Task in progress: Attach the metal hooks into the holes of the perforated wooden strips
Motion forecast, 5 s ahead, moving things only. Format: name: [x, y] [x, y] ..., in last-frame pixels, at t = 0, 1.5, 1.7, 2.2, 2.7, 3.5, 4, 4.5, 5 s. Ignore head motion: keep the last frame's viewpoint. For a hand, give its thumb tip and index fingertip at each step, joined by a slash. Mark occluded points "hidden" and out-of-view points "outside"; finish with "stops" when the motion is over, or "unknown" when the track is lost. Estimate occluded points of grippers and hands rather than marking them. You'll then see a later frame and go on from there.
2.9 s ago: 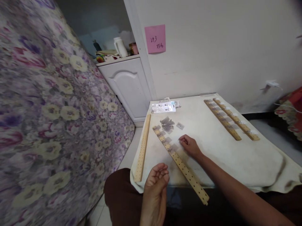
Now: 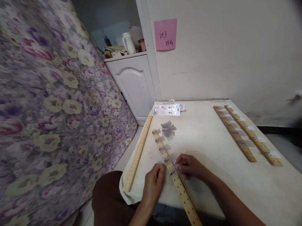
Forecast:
metal hook with clear pad: [176, 168] [175, 174] stops
left hand: [165, 169]/[164, 177] [167, 193]/[174, 179] [167, 193]/[174, 179] [168, 192]/[175, 180] [167, 192]/[174, 180] [165, 170]/[165, 160] [164, 169]/[165, 161] [162, 169]/[164, 164] [161, 168]/[164, 164]
right hand: [179, 170]/[177, 165] [181, 173]/[180, 169] [181, 174]/[180, 169] [181, 174]/[179, 169] [180, 172]/[179, 169] [175, 156]/[176, 154] [175, 157]/[176, 155] [180, 146]/[180, 146] [173, 133]/[173, 134]

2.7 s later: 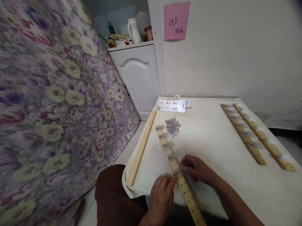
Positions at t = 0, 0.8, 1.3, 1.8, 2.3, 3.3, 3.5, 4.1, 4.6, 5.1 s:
metal hook with clear pad: hidden hidden hidden hidden [175, 128] [201, 186] [202, 197] [198, 198] [196, 211] [197, 214]
left hand: [170, 189]/[178, 177] [169, 166]/[169, 157] [168, 166]/[169, 157] [165, 166]/[168, 160] [165, 164]/[168, 160] [198, 188]/[195, 183] [199, 193]/[195, 191] [198, 203]/[194, 202] [198, 216]/[194, 217] [196, 220]/[194, 220]
right hand: [184, 169]/[183, 167] [179, 153]/[180, 151] [179, 154]/[180, 152] [185, 143]/[185, 143] [178, 129]/[178, 130] [208, 191]/[212, 196] [209, 205]/[212, 206] [207, 203]/[207, 203] [200, 211]/[201, 207] [201, 224]/[198, 210]

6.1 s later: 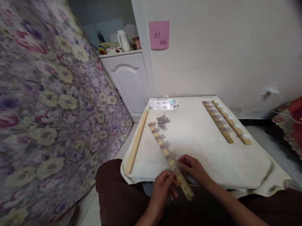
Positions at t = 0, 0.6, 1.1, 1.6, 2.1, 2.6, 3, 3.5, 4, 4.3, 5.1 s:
metal hook with clear pad: [175, 168] [176, 169] [176, 170] [176, 170] [177, 170] [177, 171] [177, 171] [166, 169] stops
left hand: [175, 174]/[175, 178] [169, 175]/[173, 171] [166, 180]/[174, 170] [166, 180]/[174, 168] [169, 179]/[175, 170] [169, 178]/[175, 170] [169, 177]/[174, 171] [167, 178]/[175, 170] [173, 188]/[176, 191] [186, 191]/[190, 199] [177, 194]/[179, 201]
right hand: [180, 166]/[180, 164] [180, 165]/[178, 163] [181, 165]/[179, 165] [181, 166]/[179, 165] [181, 165]/[180, 165] [179, 166]/[179, 165] [179, 166]/[179, 165] [181, 165]/[179, 161] [195, 187]/[199, 193] [191, 196]/[192, 200] [183, 202]/[184, 204]

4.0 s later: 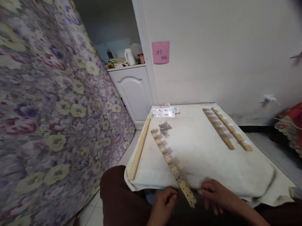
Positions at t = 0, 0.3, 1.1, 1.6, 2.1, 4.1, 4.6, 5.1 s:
perforated wooden strip: [170, 161] [169, 161] [165, 163] [165, 163] [163, 162] hidden [162, 159] [162, 159]
metal hook with clear pad: hidden hidden hidden hidden hidden [167, 125] [175, 134] [172, 161]
left hand: [176, 194]/[180, 198] [189, 197]/[194, 205] [180, 200]/[183, 208] [180, 203]/[185, 203] [176, 202]/[180, 204] unknown
right hand: [198, 193]/[203, 199] [194, 203]/[196, 207] [187, 209]/[188, 211] [181, 207]/[183, 209] [176, 207]/[179, 208] [169, 125]/[167, 125] [176, 136]/[177, 136] [176, 160]/[175, 160]

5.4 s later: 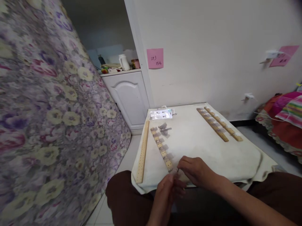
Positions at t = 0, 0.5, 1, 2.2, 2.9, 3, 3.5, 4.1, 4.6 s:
metal hook with clear pad: [177, 171] [179, 180] [182, 189] [179, 182] stops
left hand: [173, 175]/[181, 177] [182, 183]/[184, 180] [183, 190]/[183, 184] [179, 190]/[179, 189] [179, 187]/[179, 187] stops
right hand: [184, 170]/[180, 173] [184, 180]/[176, 178] [186, 181]/[185, 179] [183, 180]/[183, 178] stops

